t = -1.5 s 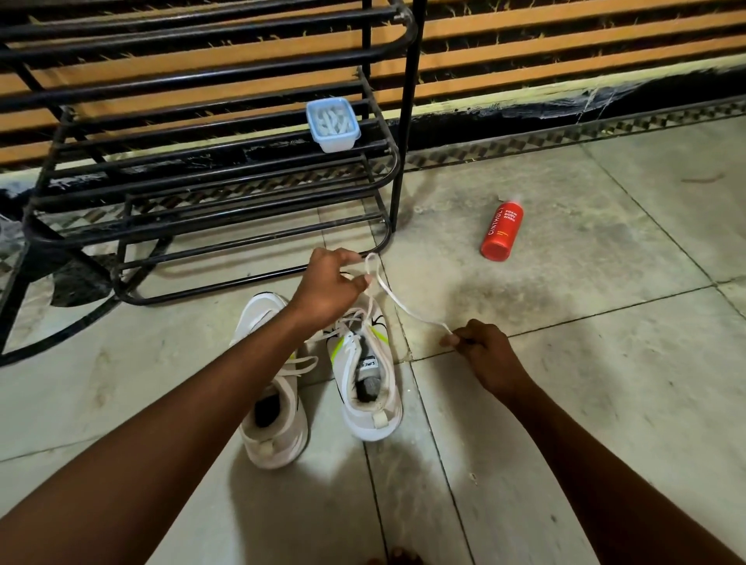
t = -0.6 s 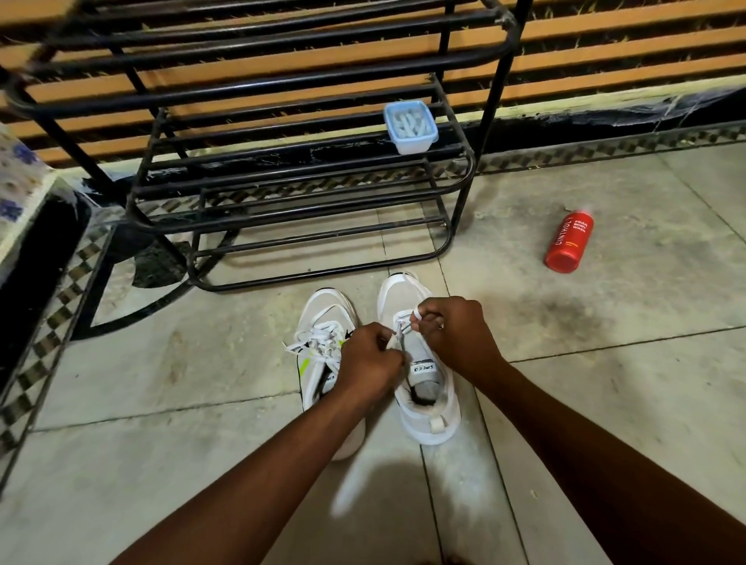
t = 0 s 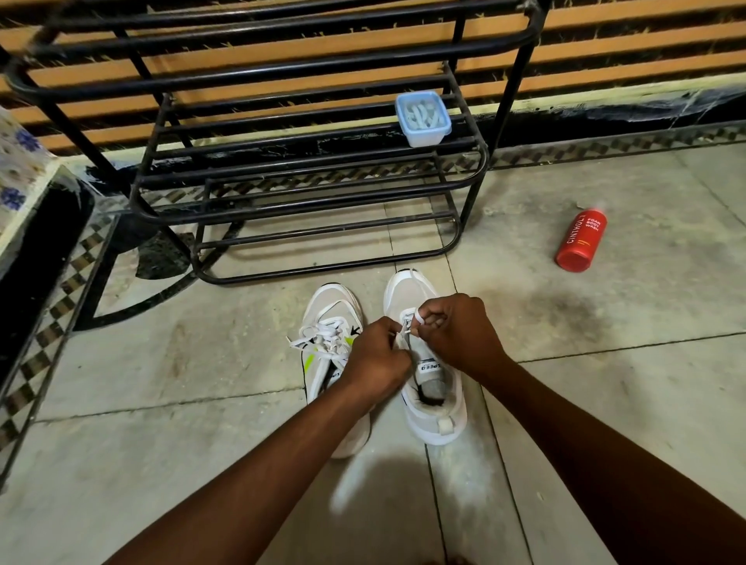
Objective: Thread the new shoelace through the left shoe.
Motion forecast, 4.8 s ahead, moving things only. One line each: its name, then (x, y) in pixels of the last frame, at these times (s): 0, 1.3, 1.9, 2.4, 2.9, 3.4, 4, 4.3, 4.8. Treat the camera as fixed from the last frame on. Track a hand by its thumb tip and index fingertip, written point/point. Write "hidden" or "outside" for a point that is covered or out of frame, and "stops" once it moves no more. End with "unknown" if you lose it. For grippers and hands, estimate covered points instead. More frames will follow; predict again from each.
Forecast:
white shoelace: (413, 317) (419, 322) (397, 320) (391, 322) (401, 317) (400, 324) (418, 319) (417, 323) (385, 312)
left hand: (409, 360)/(412, 339) (405, 334)/(415, 333) (348, 257)/(355, 244) (353, 245)/(357, 268) (390, 281)/(376, 310) (356, 310)/(367, 303) (396, 315)/(398, 325) (397, 326)/(399, 320) (408, 275)/(402, 261)
right hand: (414, 330)/(419, 331) (435, 349)/(434, 335) (439, 354)/(433, 343) (437, 356)/(434, 342) (439, 356)/(436, 341) (441, 356)/(437, 342) (439, 355)/(439, 340) (438, 355)/(438, 341) (432, 320)/(459, 270)

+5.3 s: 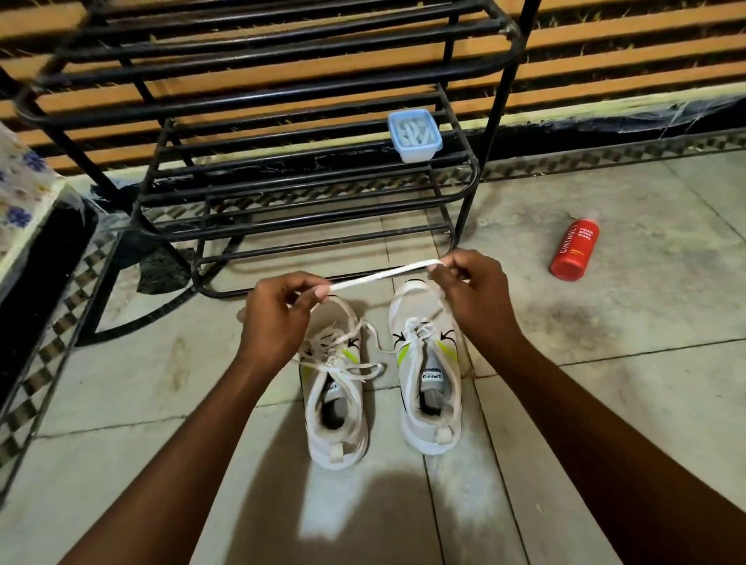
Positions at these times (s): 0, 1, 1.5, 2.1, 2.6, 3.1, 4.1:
white sneaker with neon green stripes: (427, 366) (427, 366) (436, 367) (442, 368) (441, 368) (440, 369) (430, 367)
white shoelace: (382, 275) (418, 310) (427, 316) (427, 317) (429, 318) (433, 320) (442, 332)
left hand: (322, 288)/(332, 290) (359, 332)/(367, 331) (421, 333)/(415, 335) (419, 342)/(426, 346) (423, 341)/(431, 336) (424, 343)/(425, 340) (438, 366)/(419, 330)
right hand: (431, 268)/(437, 282) (446, 330)/(448, 305) (442, 357)/(440, 339) (455, 361)/(456, 338) (449, 361)/(449, 337) (449, 343)/(444, 331) (504, 310)/(503, 302)

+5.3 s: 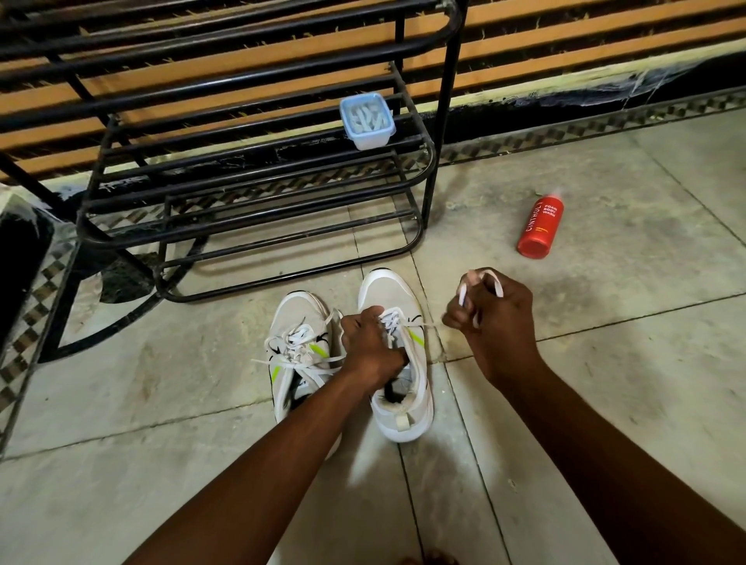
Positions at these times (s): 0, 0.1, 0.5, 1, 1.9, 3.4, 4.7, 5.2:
white shoelace: (420, 324) (419, 326) (422, 323) (465, 276) (443, 290) (414, 313) (393, 313) (374, 320)
left hand: (411, 350)/(382, 313) (414, 349)/(383, 313) (412, 349)/(386, 310) (432, 314)/(432, 290) (443, 273)/(444, 278) (395, 351)/(388, 345) (366, 352)/(377, 353) (364, 353)/(376, 353)
right hand: (468, 276)/(468, 301) (464, 286)/(465, 308) (459, 332)/(445, 337) (455, 274)/(453, 280) (435, 343)/(429, 332) (438, 319)/(435, 322) (404, 317)/(405, 313) (386, 321)/(380, 328)

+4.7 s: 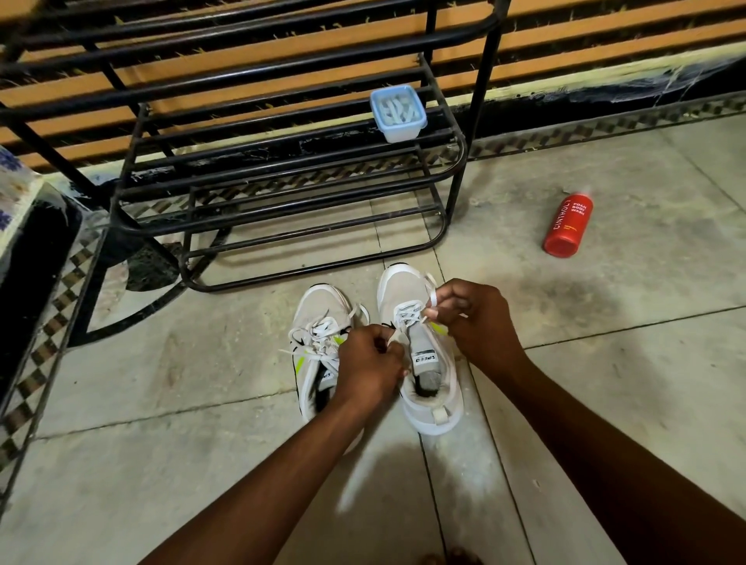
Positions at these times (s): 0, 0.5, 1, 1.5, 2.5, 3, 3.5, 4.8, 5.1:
white shoelace: (420, 308) (400, 314) (404, 319) (411, 320) (407, 320) (398, 326) (398, 325) (405, 301) (387, 266)
left hand: (391, 347)/(402, 347) (389, 347)/(402, 348) (403, 341)/(406, 350) (413, 337)/(414, 341) (378, 309)/(386, 302) (369, 270)/(366, 282) (377, 305)/(373, 317) (406, 272)/(414, 271) (339, 262)/(347, 264)
right hand: (431, 312)/(433, 308) (413, 316)/(406, 322) (419, 325)/(417, 332) (425, 321)/(422, 327) (434, 352)/(433, 345) (432, 352)/(432, 343) (432, 351)/(431, 343) (403, 313)/(400, 279) (430, 270)/(430, 272)

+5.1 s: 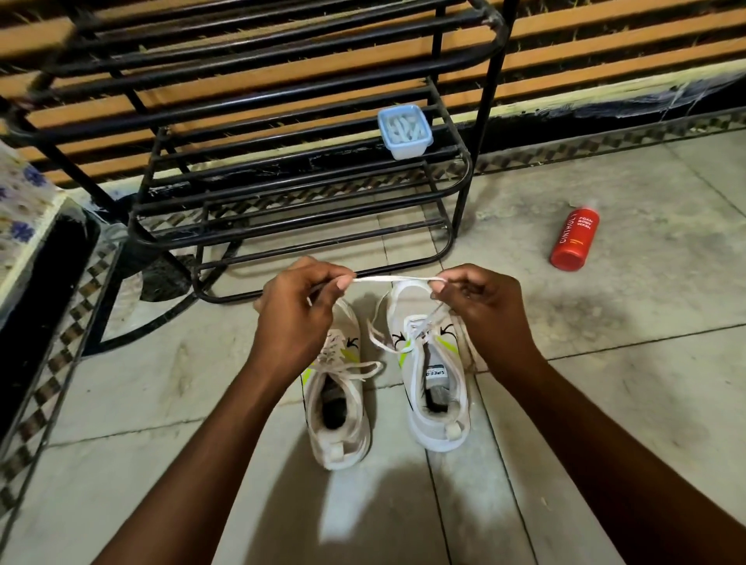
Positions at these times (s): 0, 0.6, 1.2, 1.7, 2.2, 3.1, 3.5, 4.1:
white shoelace: (394, 280) (378, 300) (410, 316) (417, 317) (423, 317) (425, 318) (425, 319) (425, 326)
left hand: (346, 276)/(355, 278) (285, 321)/(295, 322) (393, 332)/(385, 329) (421, 336)/(409, 335) (434, 338)/(419, 342) (430, 339)/(423, 343) (430, 344)/(423, 342) (436, 343)/(421, 333)
right hand: (436, 284)/(436, 286) (446, 289)/(447, 288) (452, 306)/(449, 300) (447, 358)/(449, 333) (458, 357)/(456, 334) (453, 356)/(454, 335) (446, 353)/(449, 335) (450, 335)/(448, 337)

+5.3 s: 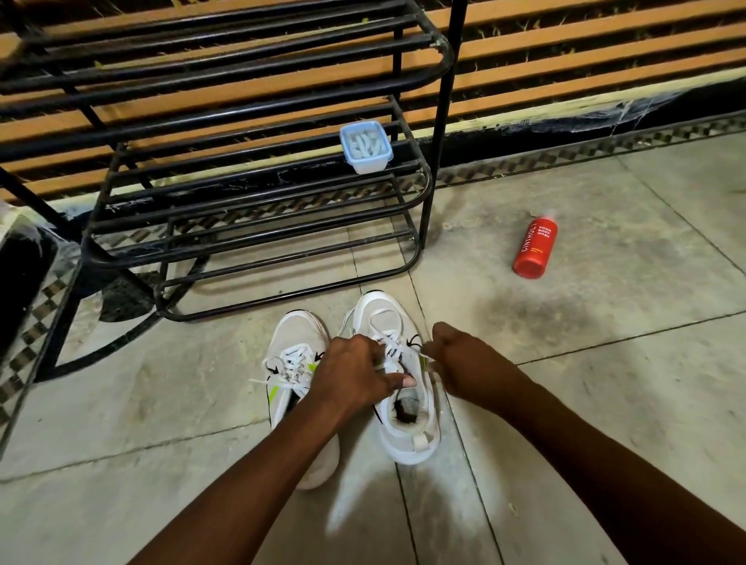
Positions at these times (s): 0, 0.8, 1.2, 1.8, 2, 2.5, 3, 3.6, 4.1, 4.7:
white shoelace: (403, 345) (410, 350) (418, 345) (436, 322) (451, 298) (435, 308) (428, 336) (406, 337) (380, 344) (379, 346)
left hand: (415, 380)/(367, 376) (417, 379)/(383, 350) (417, 380)/(383, 349) (425, 344)/(427, 324) (434, 309)/(439, 306) (402, 286)/(410, 287) (411, 330)/(414, 314) (386, 372)/(379, 371) stops
right hand: (438, 364)/(435, 362) (449, 364)/(444, 369) (466, 335)/(457, 341) (455, 307)/(455, 291) (468, 300)/(472, 280) (487, 364)/(484, 370) (458, 367)/(456, 364) (418, 350)/(422, 346) (390, 356)/(391, 341) (402, 371)/(397, 365)

